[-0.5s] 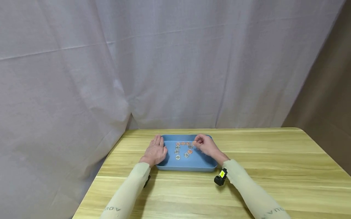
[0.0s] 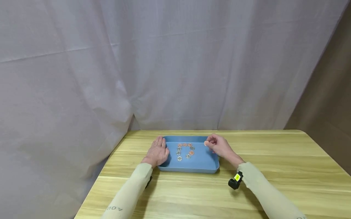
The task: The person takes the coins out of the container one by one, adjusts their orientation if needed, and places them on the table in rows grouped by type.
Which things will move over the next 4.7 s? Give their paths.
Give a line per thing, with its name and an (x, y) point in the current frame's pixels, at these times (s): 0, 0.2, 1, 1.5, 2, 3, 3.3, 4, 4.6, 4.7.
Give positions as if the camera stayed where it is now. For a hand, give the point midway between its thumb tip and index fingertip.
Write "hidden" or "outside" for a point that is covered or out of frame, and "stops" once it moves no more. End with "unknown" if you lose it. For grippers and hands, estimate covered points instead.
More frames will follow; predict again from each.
copper coin: (206, 143) (211, 143) (225, 146) (232, 150) (235, 154) (236, 155) hidden hidden hidden hidden
right hand: (211, 142) (216, 142) (231, 145) (236, 149) (240, 154) (241, 151) (237, 147) (220, 143) (207, 145) (206, 146)

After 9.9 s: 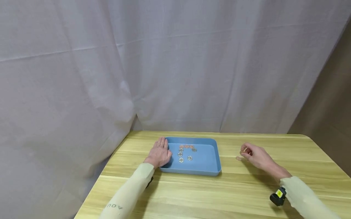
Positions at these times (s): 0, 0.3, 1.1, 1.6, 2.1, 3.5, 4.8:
copper coin: (245, 150) (249, 152) (249, 159) stops
right hand: (246, 152) (251, 154) (254, 157) (253, 158) (250, 151) (218, 141) (202, 146)

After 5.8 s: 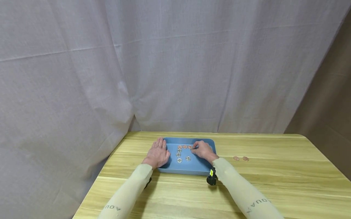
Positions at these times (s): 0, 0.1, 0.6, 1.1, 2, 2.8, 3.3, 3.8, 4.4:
silver coin: (192, 150) (192, 150) (192, 150) (193, 149) (193, 150) (202, 152) (209, 151) (219, 153) (231, 158)
right hand: (198, 149) (198, 149) (199, 149) (198, 149) (198, 148) (207, 150) (215, 151) (225, 151) (236, 156)

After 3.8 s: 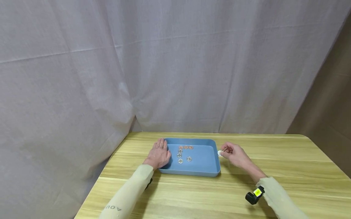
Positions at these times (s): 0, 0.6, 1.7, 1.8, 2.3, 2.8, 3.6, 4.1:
silver coin: (220, 153) (232, 159) (240, 166) stops
right hand: (226, 151) (237, 157) (246, 166) (247, 166) (247, 167) (245, 160) (232, 151) (221, 150)

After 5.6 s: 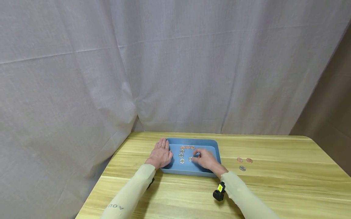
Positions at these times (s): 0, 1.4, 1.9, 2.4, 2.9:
silver coin: (191, 159) (191, 160) (191, 159) (194, 155) (203, 153)
right hand: (198, 157) (197, 159) (197, 159) (199, 155) (208, 154)

